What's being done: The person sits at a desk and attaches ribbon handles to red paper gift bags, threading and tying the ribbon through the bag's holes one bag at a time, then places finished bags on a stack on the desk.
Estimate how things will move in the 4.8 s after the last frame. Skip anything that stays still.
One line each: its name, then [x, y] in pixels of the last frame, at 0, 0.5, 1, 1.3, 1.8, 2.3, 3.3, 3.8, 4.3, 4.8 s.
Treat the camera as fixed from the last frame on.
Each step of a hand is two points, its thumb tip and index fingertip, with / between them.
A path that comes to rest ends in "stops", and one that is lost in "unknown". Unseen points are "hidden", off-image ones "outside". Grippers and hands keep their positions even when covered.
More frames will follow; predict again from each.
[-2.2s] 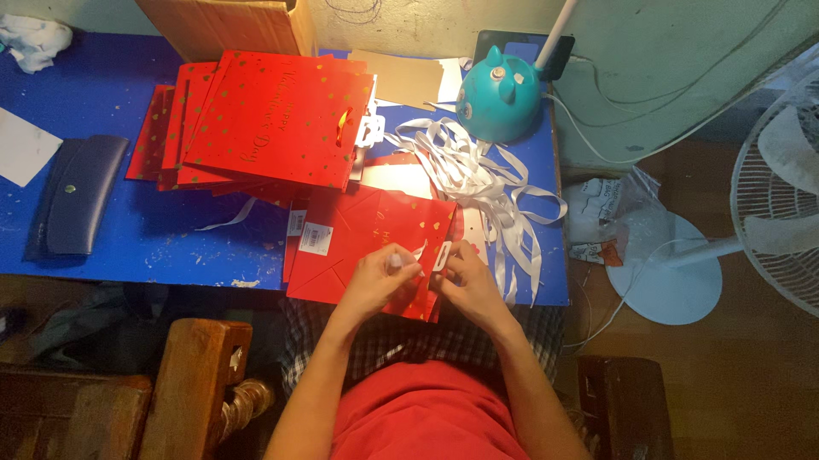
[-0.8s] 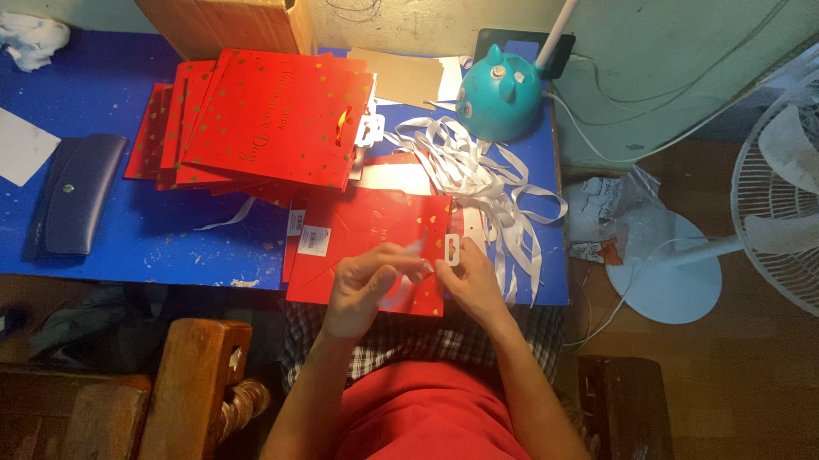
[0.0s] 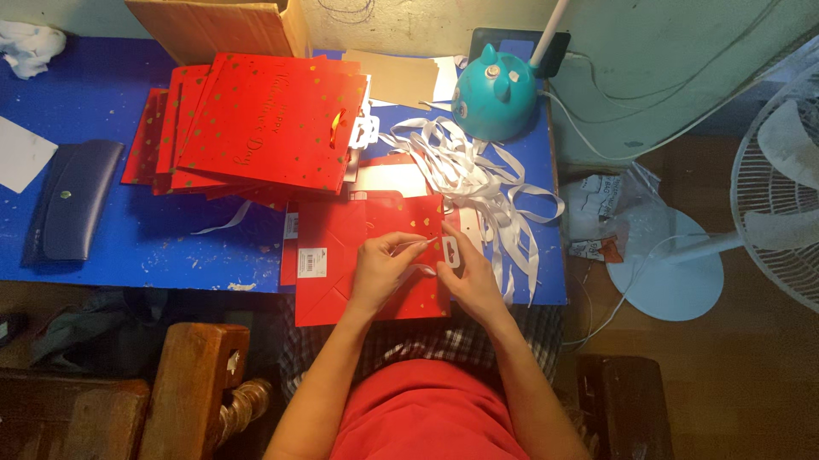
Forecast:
red gift bag with gold hearts: [371, 259] [371, 259] [368, 276] [369, 280] stops
white ribbon handle: [417, 259] [417, 260] [402, 294] [401, 300] [401, 294] [402, 303] [417, 295] [424, 285] [433, 273] [431, 271]
left hand: [422, 247]/[425, 241] [423, 247]/[421, 247] [420, 247]/[416, 244] [424, 255]/[419, 253] [435, 253]/[418, 255] [434, 256]/[419, 262] stops
right hand: [440, 265]/[444, 223] [439, 265]/[444, 223] [433, 278]/[430, 236] [450, 267]/[433, 249] [437, 263]/[434, 255] [439, 269]/[436, 256] [443, 264]/[442, 252] [445, 259]/[443, 250] [444, 257]/[446, 252] [450, 257]/[452, 253]

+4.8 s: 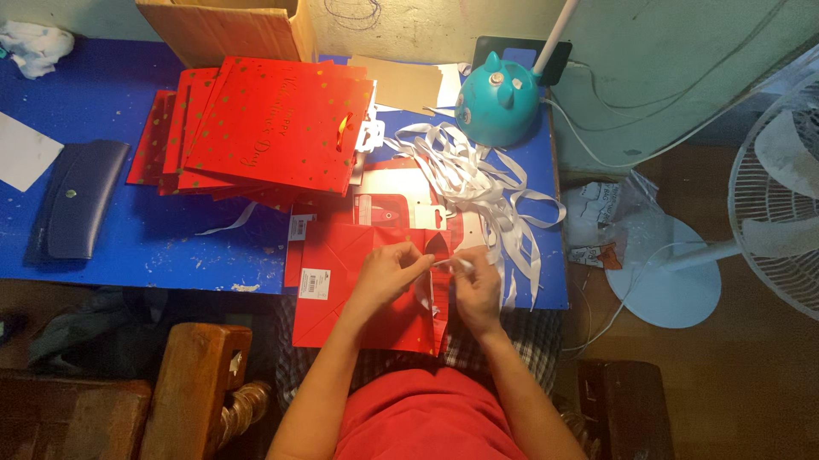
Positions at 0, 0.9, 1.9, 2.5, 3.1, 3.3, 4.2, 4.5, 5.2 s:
red gift bag with gold hearts: [369, 287] [373, 287] [376, 276] [359, 241] [306, 125] stops
white ribbon handle: [433, 275] [432, 289] [422, 286] [437, 222] [379, 129] stops
white ribbon handle: hidden hidden hidden hidden hidden hidden [445, 235] [443, 255] [466, 263]
left hand: [431, 257]/[421, 269] [430, 255]/[419, 268] [402, 250]/[392, 275] [426, 259]/[415, 270] [420, 251]/[414, 252] [440, 253]/[427, 229] [445, 258]/[436, 239] [431, 248]/[434, 241] [458, 269]/[453, 257]
right hand: [452, 261]/[453, 257] [455, 270]/[446, 252] [469, 286]/[475, 250] [445, 250]/[436, 239] [435, 223]/[425, 207] [457, 227]/[447, 215] [452, 253]/[451, 245] [447, 272]/[446, 267] [489, 247]/[470, 246]

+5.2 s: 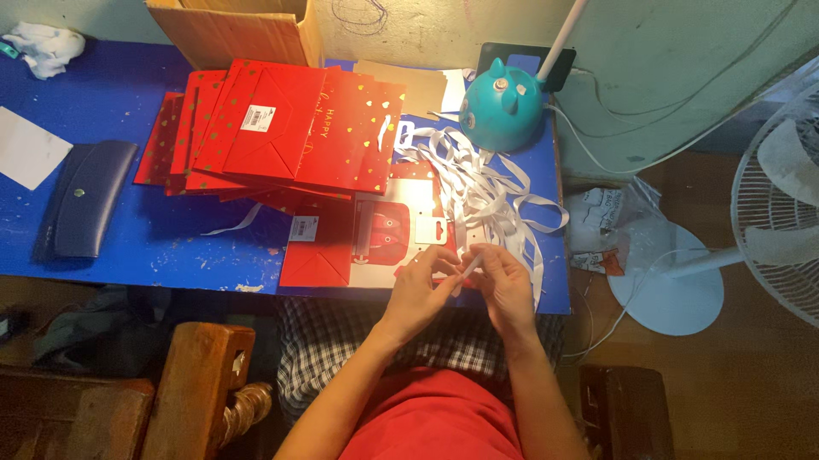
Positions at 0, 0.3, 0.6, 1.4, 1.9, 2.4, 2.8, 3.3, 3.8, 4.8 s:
red and white printed gift bag: [363, 234] [363, 234] [363, 234] [370, 245] stops
white ribbon handle: [468, 267] [471, 266] [471, 265] [426, 267] [424, 271] [426, 272] [425, 272] [420, 289] [414, 277] [423, 279]
left hand: [461, 273]/[455, 261] [447, 269]/[429, 242] [436, 265]/[420, 237] [418, 267]/[411, 260] [421, 271]/[415, 263] [422, 274]/[418, 267] [424, 273]/[419, 266] [419, 269]/[423, 268] [404, 256]/[405, 256] [419, 263]/[419, 264]
right hand: [491, 251]/[473, 250] [501, 249]/[494, 243] [486, 254]/[480, 250] [435, 271]/[434, 263] [431, 276]/[433, 269] [432, 276]/[434, 271] [431, 276]/[433, 271] [433, 274]/[432, 270] [432, 272]/[431, 267] [434, 272]/[437, 270]

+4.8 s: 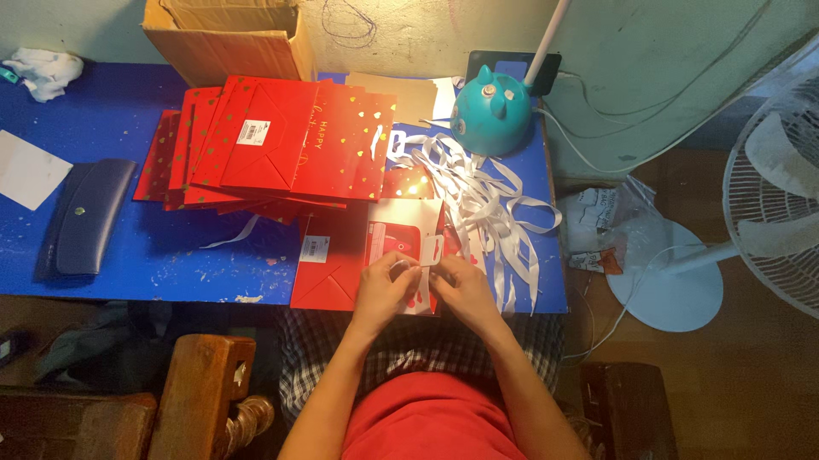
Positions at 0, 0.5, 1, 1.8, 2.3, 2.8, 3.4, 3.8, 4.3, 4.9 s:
white ribbon handle: [421, 284] [396, 261] [393, 257] [394, 259] [380, 257] [401, 271] [413, 301] [387, 260] [404, 288] [409, 316]
left hand: [416, 268]/[417, 269] [397, 253]/[397, 241] [399, 253]/[400, 255] [414, 258]/[418, 272] [403, 252]/[406, 255] [433, 283]/[428, 274] [418, 308]/[417, 298] [396, 259]/[381, 232] [387, 275]/[357, 220] [425, 252]/[422, 236]
right hand: [432, 276]/[435, 274] [434, 281]/[435, 277] [432, 281]/[443, 280] [432, 279]/[441, 276] [438, 265]/[434, 261] [435, 266]/[437, 264] [442, 265]/[446, 260] [445, 265]/[448, 257] [444, 266]/[447, 259] [444, 266]/[441, 252]

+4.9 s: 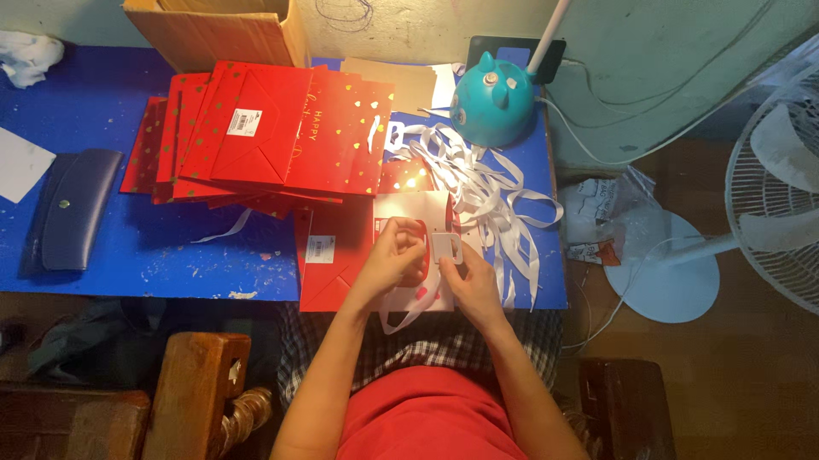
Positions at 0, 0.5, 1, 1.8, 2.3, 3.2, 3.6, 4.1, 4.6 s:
white ribbon handle: [407, 309] [406, 310] [405, 308] [404, 306] [406, 304] [411, 296] [411, 292] stops
left hand: [423, 245]/[420, 229] [419, 236]/[427, 227] [420, 231]/[411, 226] [421, 219]/[413, 218] [424, 222]/[417, 222] [428, 229]/[425, 220] stops
right hand: [442, 259]/[439, 245] [441, 262]/[439, 248] [438, 263]/[435, 244] [432, 271]/[430, 247] [434, 241]/[429, 225] [434, 236]/[431, 229] [436, 238]/[435, 221] [440, 236]/[441, 222] [443, 233]/[443, 221]

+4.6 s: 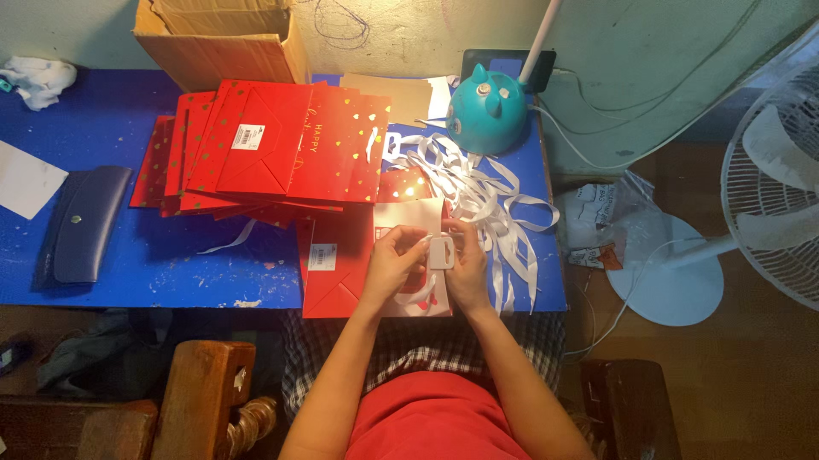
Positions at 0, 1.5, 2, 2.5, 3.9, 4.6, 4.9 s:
red and white printed gift bag: [376, 259] [374, 268] [373, 282] stops
white ribbon handle: [415, 294] [417, 275] [416, 284] [420, 280] [426, 278] [441, 261] [458, 252]
left hand: [431, 235]/[431, 228] [427, 258]/[426, 257] [425, 268]/[422, 269] [425, 267]/[422, 260] [427, 272]/[422, 257] [452, 300]/[428, 248] [429, 284]/[417, 248]
right hand: [443, 240]/[443, 228] [434, 256]/[434, 251] [442, 260]/[441, 255] [444, 261]/[442, 254] [448, 257]/[446, 253] [449, 258]/[445, 254] [484, 247]/[480, 241]

